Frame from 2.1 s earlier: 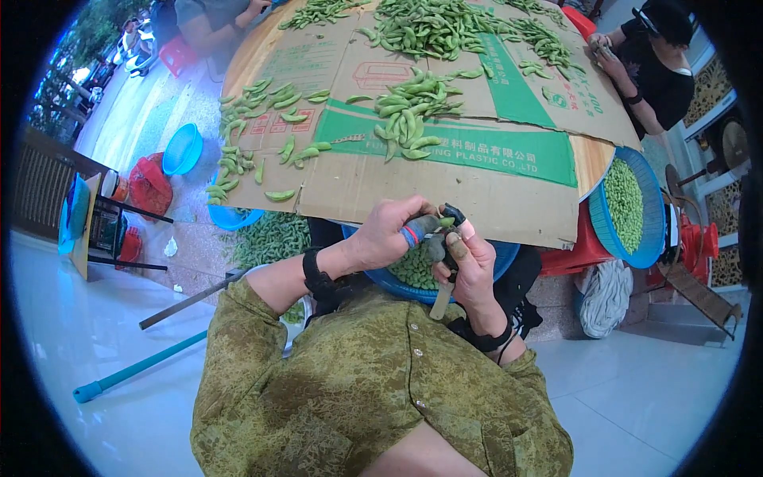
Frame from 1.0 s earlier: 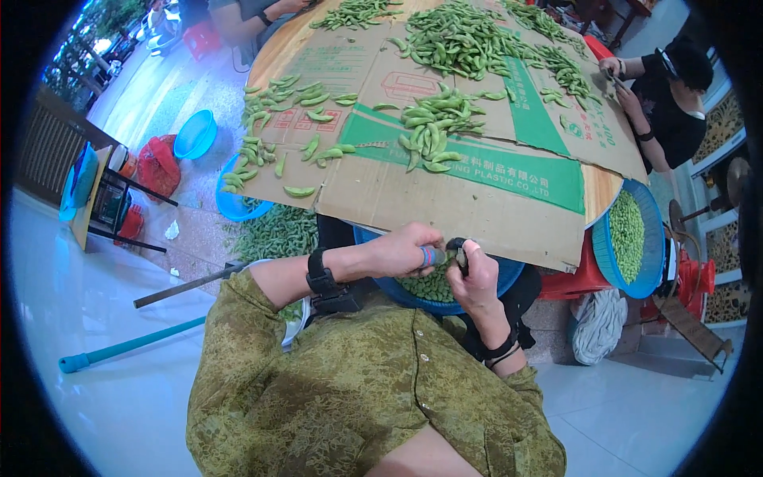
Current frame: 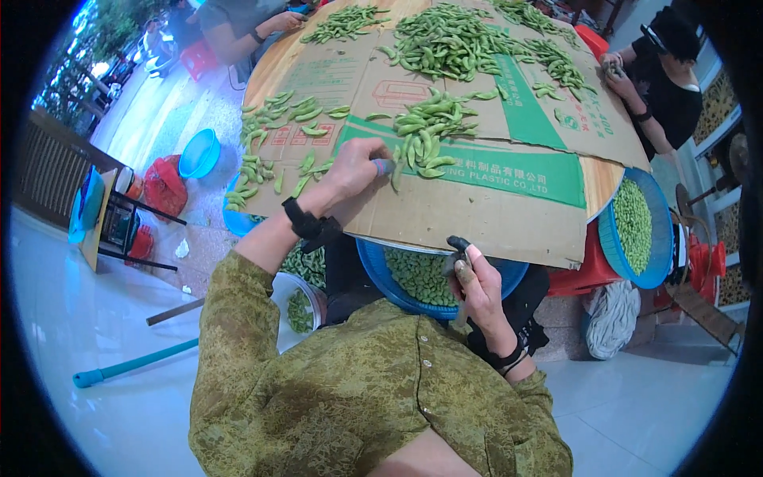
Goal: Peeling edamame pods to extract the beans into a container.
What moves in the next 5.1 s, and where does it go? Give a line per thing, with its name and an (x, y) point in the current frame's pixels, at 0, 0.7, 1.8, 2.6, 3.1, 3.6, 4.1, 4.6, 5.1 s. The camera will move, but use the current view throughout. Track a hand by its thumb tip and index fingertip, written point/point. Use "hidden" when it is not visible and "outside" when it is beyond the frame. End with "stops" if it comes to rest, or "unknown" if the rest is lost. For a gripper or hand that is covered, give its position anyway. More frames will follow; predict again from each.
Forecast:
small knife with pale handle: (461, 298) (453, 308) (463, 267) (466, 269) (449, 316) (455, 310) (462, 312) stops
green edamame pod: (395, 156) (455, 237) (455, 251) (386, 208) (349, 185) stops
green edamame pod: (396, 178) (396, 178) (396, 178) (396, 178) (431, 201) (462, 248) (473, 244) (471, 240) (468, 234)
left hand: (386, 167)/(387, 163) (438, 245)/(446, 240) (448, 239)/(449, 248) (385, 182)/(379, 171) (418, 211)/(421, 208) (444, 251)/(446, 252) (449, 247)/(451, 242) (451, 239)/(454, 238) (447, 241)/(453, 245)
right hand: (459, 265)/(454, 240) (464, 249)/(452, 223) (451, 264)/(456, 239) (453, 267)/(454, 255) (453, 276)/(442, 269) (463, 264)/(455, 237) (469, 260)/(460, 233) (475, 251)/(462, 229) (471, 246)/(459, 227)

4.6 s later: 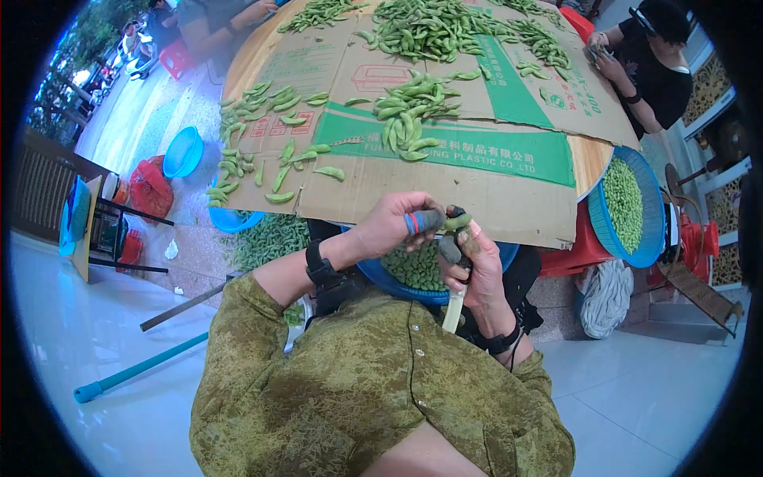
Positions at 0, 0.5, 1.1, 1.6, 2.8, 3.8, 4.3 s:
small knife with pale handle: (457, 298) (453, 293) (467, 246) (460, 278) (453, 297) (454, 271) (452, 298)
green edamame pod: (457, 222) (454, 216) (449, 231) (445, 242) (445, 225) stops
left hand: (438, 222)/(441, 222) (434, 224)/(441, 229) (425, 252)/(439, 236) (441, 259)/(453, 236) (433, 230)/(440, 229) (438, 235)/(439, 231) (421, 240)/(441, 225)
right hand: (463, 234)/(449, 211) (459, 229)/(446, 210) (450, 236)/(460, 216) (455, 233)/(456, 226) (454, 243)/(440, 216) (449, 246)/(442, 224) (449, 234)/(437, 239)

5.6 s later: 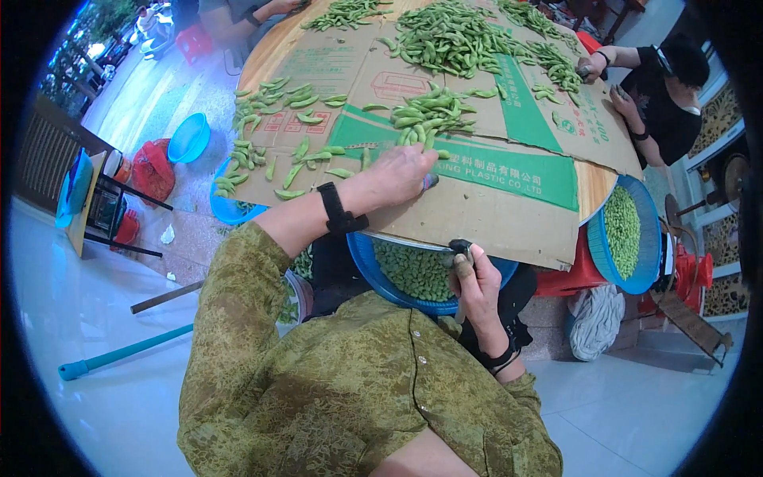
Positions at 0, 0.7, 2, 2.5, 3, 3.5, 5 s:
small knife with pale handle: (461, 298) (449, 298) (466, 255) (461, 258) (461, 294) (452, 302) (456, 305)
green edamame pod: (436, 155) (454, 233) (426, 224) (342, 174) stops
green edamame pod: hidden hidden hidden (431, 142) (457, 207) (456, 234) (446, 241)
left hand: (424, 178)/(425, 165) (441, 235)/(445, 233) (422, 226)/(422, 220) (421, 166)/(426, 157) (454, 213)/(452, 201) (447, 238)/(448, 231) (443, 240)/(447, 234)
right hand: (457, 258)/(453, 247) (461, 244)/(452, 220) (450, 251)/(456, 238) (444, 255)/(447, 245) (481, 240)/(468, 221) (472, 247)/(456, 223) (459, 255)/(450, 229)

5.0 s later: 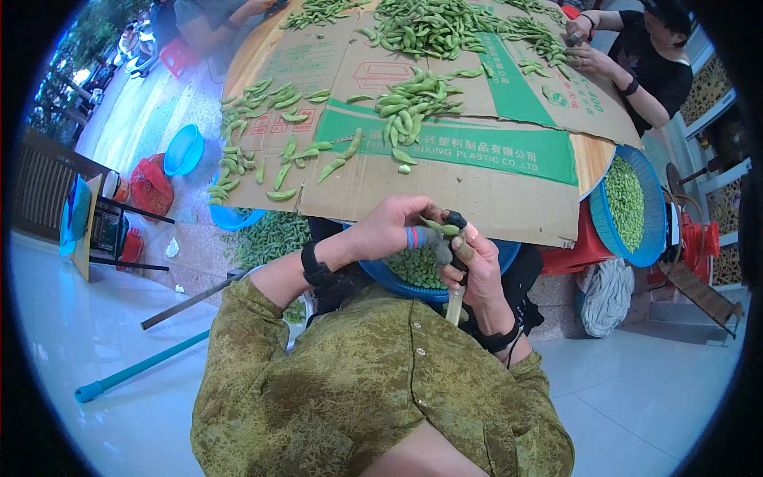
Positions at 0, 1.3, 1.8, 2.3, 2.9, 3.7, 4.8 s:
small knife with pale handle: (457, 292) (463, 247) (464, 249) (467, 255) (482, 266) (481, 268) (447, 289)
green edamame pod: (441, 227) (444, 243) (446, 242) (400, 217) (347, 187) hidden hidden
shelled edamame bean: (404, 169) (404, 169) (404, 169) (404, 169) (447, 262) hidden hidden
left hand: (438, 226)/(442, 220) (429, 250)/(438, 250) (433, 243)/(437, 242) (368, 177)/(376, 162) (435, 256)/(448, 245) (353, 139)/(352, 127) (426, 223)/(433, 218)
right hand: (456, 241)/(445, 215) (448, 249)/(455, 237) (444, 251)/(449, 236) (449, 253)/(456, 245) (490, 228)/(492, 219) (482, 225)/(486, 216) (457, 227)/(440, 203)

